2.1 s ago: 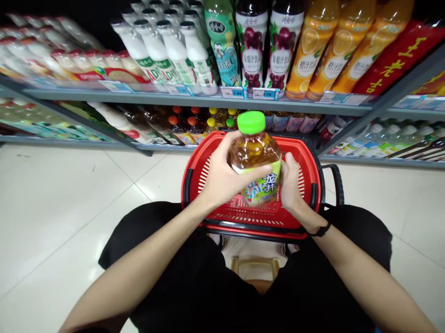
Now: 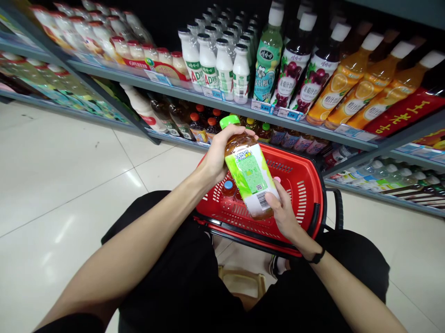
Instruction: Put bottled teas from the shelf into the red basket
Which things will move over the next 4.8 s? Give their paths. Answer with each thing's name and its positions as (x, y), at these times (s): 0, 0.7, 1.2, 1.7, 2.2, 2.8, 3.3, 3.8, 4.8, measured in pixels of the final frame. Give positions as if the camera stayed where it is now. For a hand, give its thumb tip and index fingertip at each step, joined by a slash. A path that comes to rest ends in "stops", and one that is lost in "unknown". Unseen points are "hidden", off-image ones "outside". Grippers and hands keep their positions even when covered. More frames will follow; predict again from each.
large green-capped Longjing tea bottle: (250, 171) (257, 170) (252, 167) (276, 173) (272, 170) (273, 174) stops
left hand: (246, 126)/(253, 134) (247, 119)/(260, 127) (248, 119)/(246, 137) (262, 139)/(267, 135) (274, 150)/(268, 128) (277, 153)/(271, 137) stops
right hand: (265, 192)/(261, 177) (281, 188)/(259, 182) (272, 181)/(255, 178) (294, 175)/(268, 176) (286, 177)/(263, 169) (281, 182)/(264, 169) stops

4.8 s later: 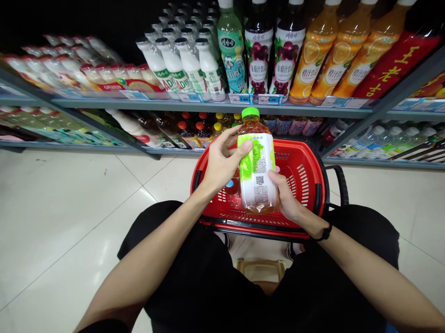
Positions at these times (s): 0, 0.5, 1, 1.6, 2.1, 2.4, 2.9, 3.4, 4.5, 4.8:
large green-capped Longjing tea bottle: (257, 165) (270, 161) (261, 160) stops
left hand: (254, 143)/(249, 129) (254, 147)/(249, 124) (243, 147)/(245, 119) (242, 151)/(249, 128) (240, 151)/(246, 129) (240, 150)/(246, 128) (241, 150)/(248, 130) stops
right hand: (265, 170)/(245, 170) (296, 156)/(248, 169) (278, 172)/(264, 175) (272, 172)/(258, 168) (269, 175)/(257, 168) (271, 174)/(257, 169) (266, 176)/(257, 169) stops

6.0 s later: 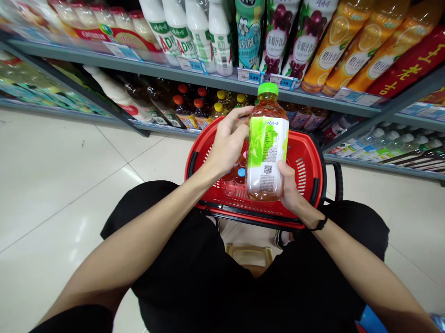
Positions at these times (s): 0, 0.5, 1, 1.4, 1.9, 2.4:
large green-capped Longjing tea bottle: (267, 147) (267, 147) (258, 142) (256, 157) (255, 181) (248, 186)
left hand: (252, 128)/(259, 114) (253, 128)/(260, 115) (244, 99)/(256, 98) (275, 142)/(271, 131) (266, 177)/(251, 170) (253, 177)/(237, 177)
right hand: (275, 160)/(259, 154) (275, 160)/(259, 153) (258, 173)/(265, 148) (247, 187)/(265, 155) (273, 201)/(272, 189) (279, 196)/(275, 196)

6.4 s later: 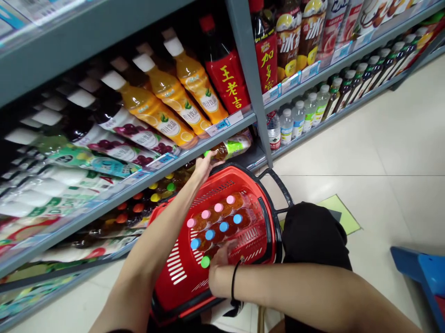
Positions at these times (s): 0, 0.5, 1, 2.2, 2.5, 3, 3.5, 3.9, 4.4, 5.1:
large green-capped Longjing tea bottle: (229, 149) (236, 155) (129, 224) outside outside outside (68, 307) (55, 315) (61, 318) outside
left hand: (216, 152)/(215, 153) (218, 157)/(217, 157) (84, 229)/(127, 211) unknown

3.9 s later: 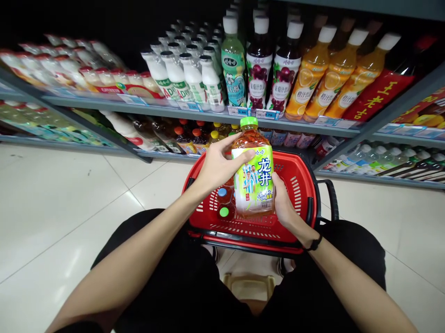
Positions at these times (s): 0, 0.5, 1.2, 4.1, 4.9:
large green-capped Longjing tea bottle: (252, 171) (252, 174) (270, 188) (265, 191) (266, 181)
left hand: (256, 153)/(247, 134) (253, 151)/(244, 137) (264, 179)/(265, 142) (254, 142)/(248, 167) (250, 152)/(252, 150)
right hand: (269, 171)/(253, 173) (268, 167)/(252, 169) (282, 164)/(254, 171) (276, 187)/(258, 197) (286, 167)/(265, 166)

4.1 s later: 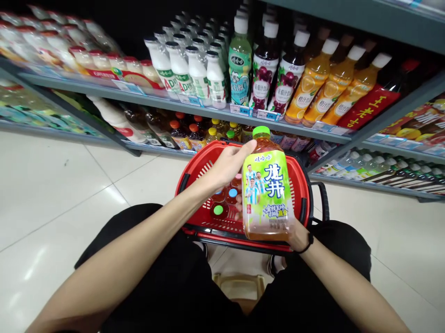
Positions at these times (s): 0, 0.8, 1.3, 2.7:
large green-capped Longjing tea bottle: (266, 189) (267, 179) (272, 176) (274, 183)
left hand: (259, 141)/(250, 164) (255, 149)/(255, 149) (271, 169)/(263, 142) (268, 174)/(265, 148)
right hand: (278, 185)/(258, 194) (286, 167)/(266, 165) (289, 161)/(265, 164) (284, 166)/(265, 163)

